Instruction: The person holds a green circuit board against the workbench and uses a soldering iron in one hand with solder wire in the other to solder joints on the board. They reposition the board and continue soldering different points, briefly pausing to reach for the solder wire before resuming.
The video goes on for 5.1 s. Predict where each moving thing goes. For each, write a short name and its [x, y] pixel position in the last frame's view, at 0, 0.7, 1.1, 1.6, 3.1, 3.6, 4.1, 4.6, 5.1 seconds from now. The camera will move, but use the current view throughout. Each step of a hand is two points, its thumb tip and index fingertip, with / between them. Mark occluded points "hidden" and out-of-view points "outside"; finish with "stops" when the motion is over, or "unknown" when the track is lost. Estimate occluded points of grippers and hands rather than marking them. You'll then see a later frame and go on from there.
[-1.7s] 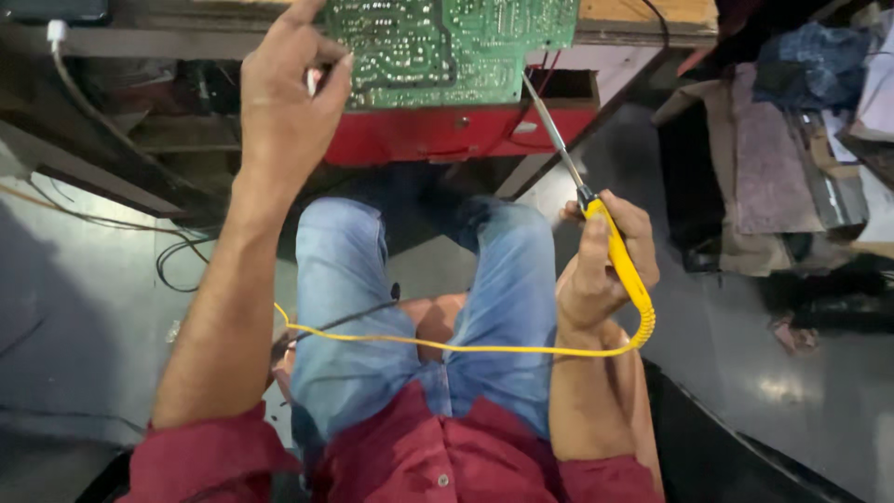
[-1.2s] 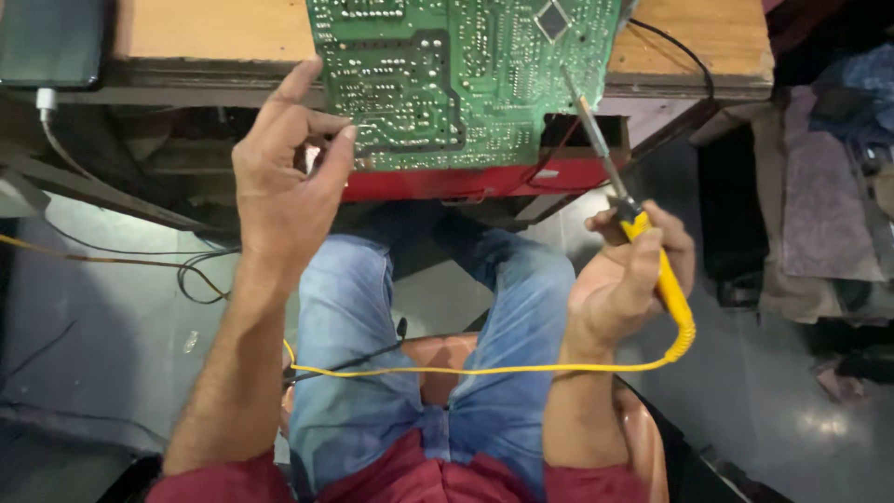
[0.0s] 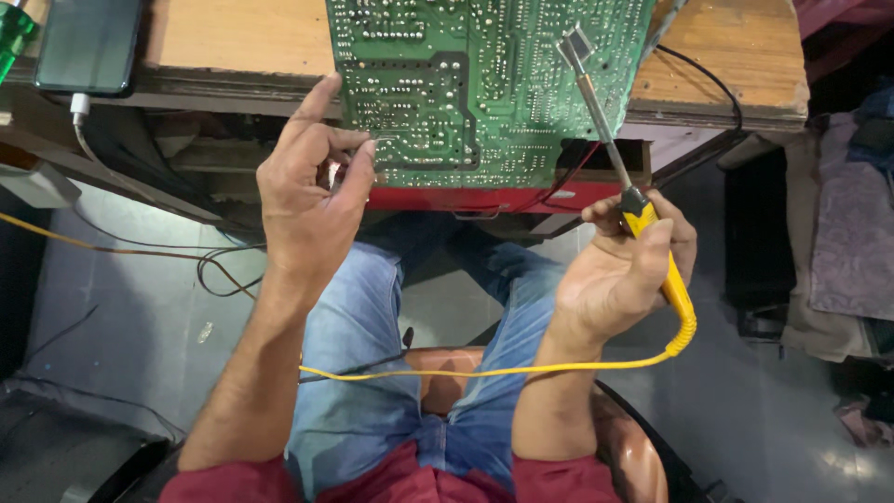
yellow soldering iron: [643, 224] [608, 230] [600, 227] [519, 248] [423, 229] [442, 228] [466, 222] [556, 257] [574, 261]
small tube of solder wire: [334, 172] [334, 178] [336, 178] [392, 247] hidden hidden hidden hidden hidden
green circuit board: [482, 84] [487, 82] [490, 78] [485, 61] stops
left hand: [367, 148]/[361, 146] [370, 154]/[363, 153] [369, 155]/[362, 153] [446, 217]/[439, 191] [427, 247]/[421, 205] [439, 246]/[437, 208] [465, 238]/[466, 197] [530, 274]/[562, 214] [523, 317]/[582, 231]
right hand: [670, 233]/[658, 201] [625, 231]/[619, 214] [615, 231]/[608, 210] [504, 260]/[530, 227] unknown

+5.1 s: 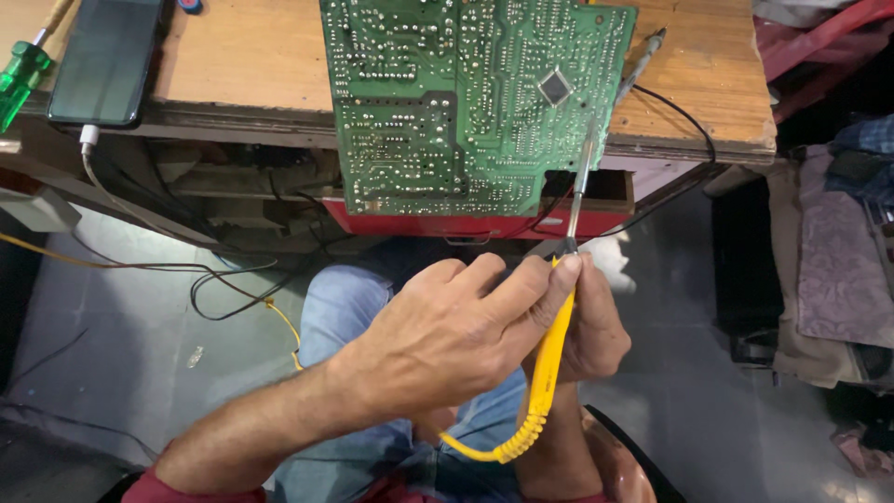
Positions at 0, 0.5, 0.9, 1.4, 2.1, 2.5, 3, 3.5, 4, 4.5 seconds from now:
yellow soldering iron: [562, 286] [671, 261] [583, 251] [562, 244] [548, 238] [533, 243] stops
small tube of solder wire: hidden [408, 193] [412, 132] hidden hidden hidden hidden [433, 106] [406, 99] [413, 103]
left hand: [512, 341]/[566, 258] [453, 173]/[437, 146] [448, 100]/[440, 93] [468, 70]/[460, 64] [469, 72]/[460, 65] [470, 72]/[458, 65] [471, 74]/[460, 67] [463, 75]/[453, 67] [431, 75]/[426, 74] [441, 77]/[431, 74]
right hand: [551, 280]/[587, 258] [657, 263]/[695, 236] [579, 254]/[596, 231] [549, 240]/[567, 228] [531, 231]/[552, 216] [515, 235]/[530, 223] stops

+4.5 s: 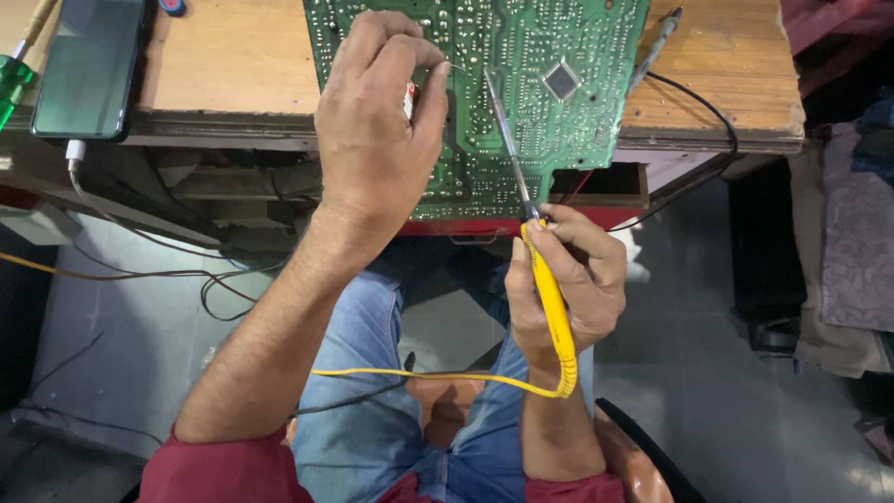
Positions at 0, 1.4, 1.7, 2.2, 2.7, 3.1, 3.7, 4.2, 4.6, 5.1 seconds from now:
yellow soldering iron: [536, 245] [599, 255] [551, 251] [543, 246] [540, 246] [539, 246] [537, 246] [538, 245] [537, 244] [544, 248]
small tube of solder wire: [409, 101] hidden hidden hidden hidden hidden hidden hidden [286, 69] [277, 54]
left hand: [437, 71]/[427, 70] [465, 68]/[450, 63] [465, 64]/[451, 61] [469, 65]/[453, 60] [470, 64]/[456, 60] [465, 64]/[453, 59] [465, 65]/[453, 59] [462, 63]/[449, 56] [298, 9]/[308, 7] outside/[229, 9]
right hand: [516, 238]/[531, 226] [589, 263]/[617, 241] [536, 247]/[547, 238] [525, 234]/[535, 226] [521, 236]/[527, 226] [518, 233]/[527, 226] [520, 236]/[524, 228] [520, 236]/[527, 227] [520, 236]/[526, 227] [526, 241]/[532, 233]

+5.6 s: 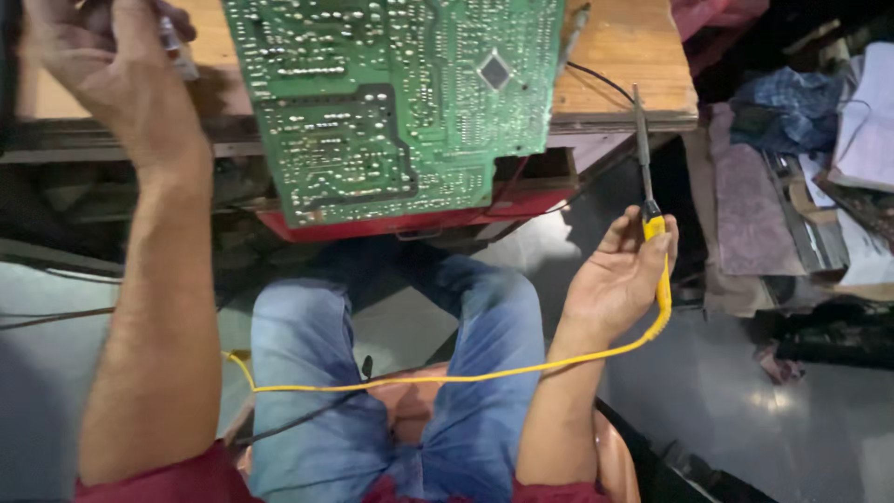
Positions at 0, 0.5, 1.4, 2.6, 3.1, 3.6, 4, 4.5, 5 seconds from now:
yellow soldering iron: [655, 235] [630, 231] [575, 228] [514, 215] [507, 217] stops
small tube of solder wire: [176, 50] [183, 51] [266, 99] [370, 79] stops
left hand: outside outside [313, 54]/[298, 59] [393, 51]/[378, 54] stops
right hand: [664, 245]/[666, 221] [637, 234]/[627, 221] [569, 237]/[592, 215] [506, 215]/[523, 198] [499, 212]/[515, 199] [492, 214]/[509, 199] stops

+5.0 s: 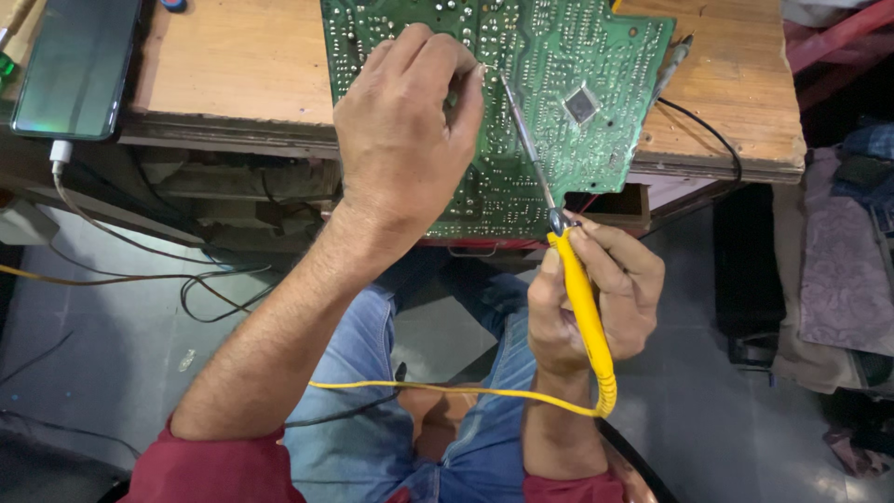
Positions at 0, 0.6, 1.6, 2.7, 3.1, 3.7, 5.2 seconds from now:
yellow soldering iron: [564, 249] [566, 252] [709, 271] [642, 193] [654, 268] [613, 254] [586, 249]
small tube of solder wire: [450, 98] [449, 98] [433, 172] [467, 194] [465, 93] [456, 112] [461, 106]
left hand: [474, 73]/[459, 73] [473, 74]/[460, 73] [479, 143]/[471, 131] [520, 178]/[521, 167] [477, 76]/[484, 59] [491, 71]/[485, 69] [491, 73]/[483, 69]
right hand: [552, 248]/[574, 235] [561, 252]/[579, 238] [735, 284]/[706, 249] [592, 192]/[619, 182] [650, 313]/[685, 247] [598, 258]/[621, 244] [574, 247]/[597, 237]

